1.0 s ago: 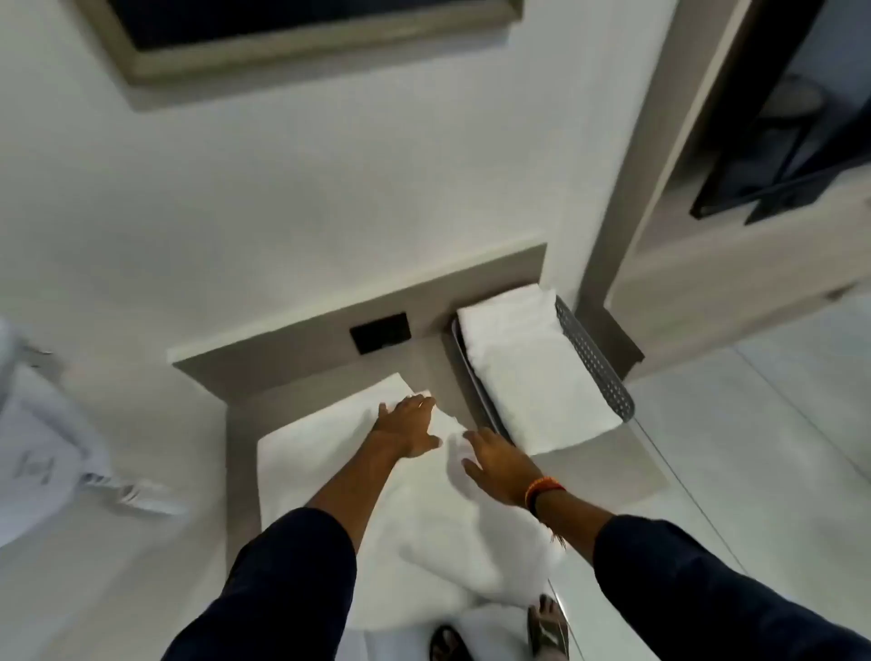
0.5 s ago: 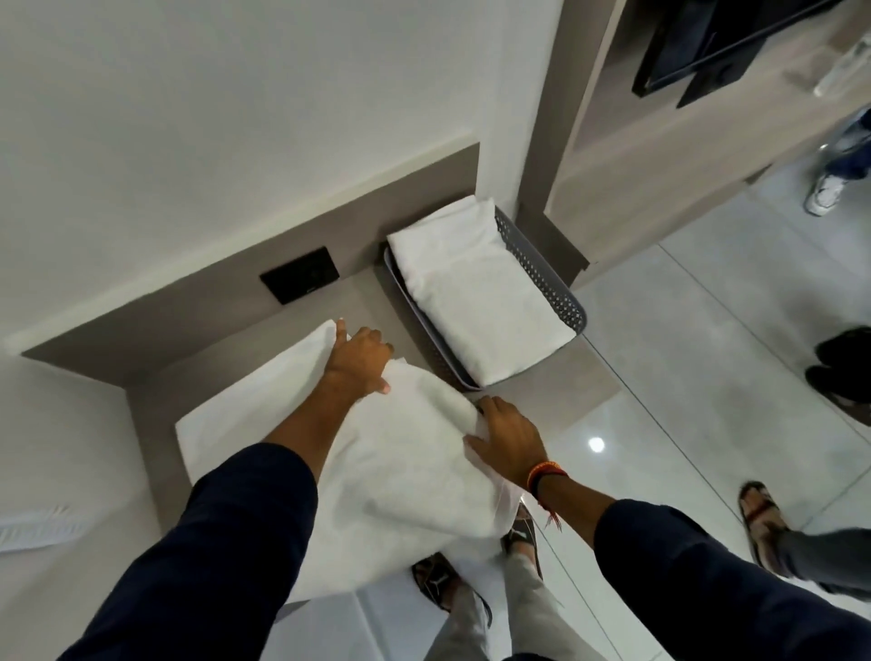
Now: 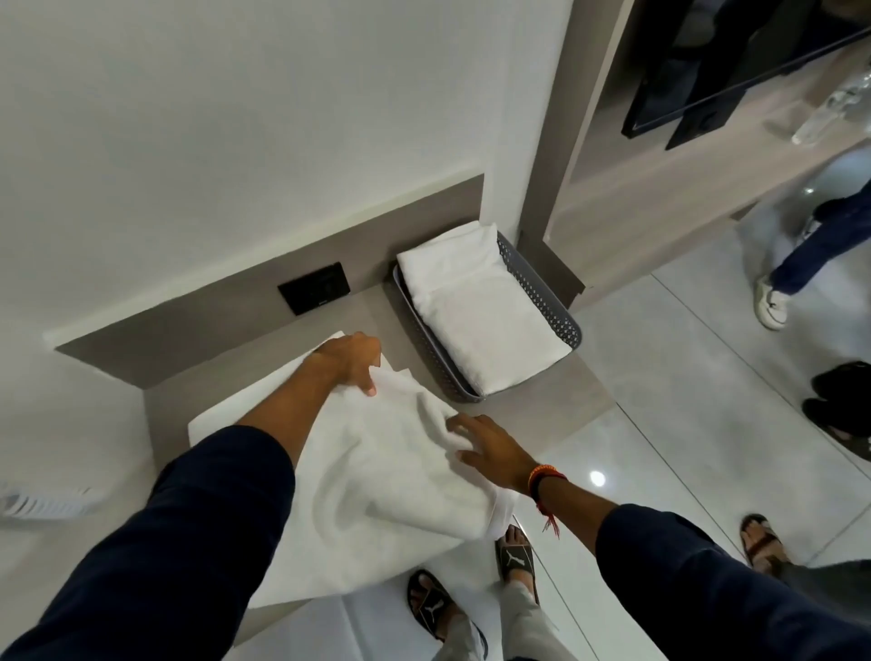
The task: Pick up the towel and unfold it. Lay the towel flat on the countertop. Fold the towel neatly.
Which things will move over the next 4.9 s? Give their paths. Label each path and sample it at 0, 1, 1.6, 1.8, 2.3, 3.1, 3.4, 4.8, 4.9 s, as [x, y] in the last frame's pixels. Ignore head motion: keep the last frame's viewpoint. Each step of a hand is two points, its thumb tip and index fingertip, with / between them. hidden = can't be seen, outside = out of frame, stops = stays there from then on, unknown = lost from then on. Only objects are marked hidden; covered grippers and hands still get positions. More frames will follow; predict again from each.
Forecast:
white towel: [370, 474] outside [57, 134] [69, 153] outside [353, 484] [349, 456] [318, 410] [316, 409]
right hand: [459, 455]/[451, 434] outside outside outside outside [394, 329]/[388, 337] [359, 334]/[340, 299] [408, 432]/[378, 419] [408, 437]/[379, 420]

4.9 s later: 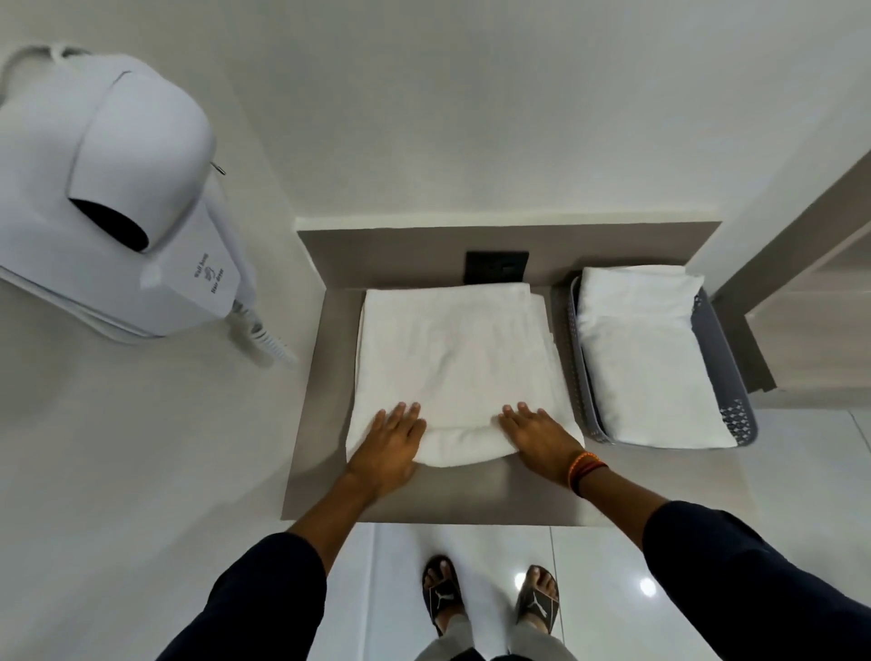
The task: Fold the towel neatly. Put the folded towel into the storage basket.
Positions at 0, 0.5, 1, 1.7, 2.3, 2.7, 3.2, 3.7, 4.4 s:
white towel: [456, 371] [467, 444] [467, 418] [466, 424] [453, 426] [452, 424] [575, 371] [679, 379] [685, 379]
left hand: [412, 460]/[422, 416] [391, 452]/[404, 447] [408, 378]/[395, 364] [461, 417]/[454, 378] [482, 385]/[477, 343] [444, 400]/[413, 368] [568, 336]/[526, 289] [690, 355]/[643, 305] [654, 358]/[625, 318]
right hand: [523, 438]/[503, 409] [553, 452]/[539, 453] [524, 379]/[521, 362] [469, 414]/[480, 376] [477, 405]/[503, 404] [456, 408]/[480, 360] [581, 341]/[599, 277] [690, 354]/[707, 315] [690, 353]/[704, 318]

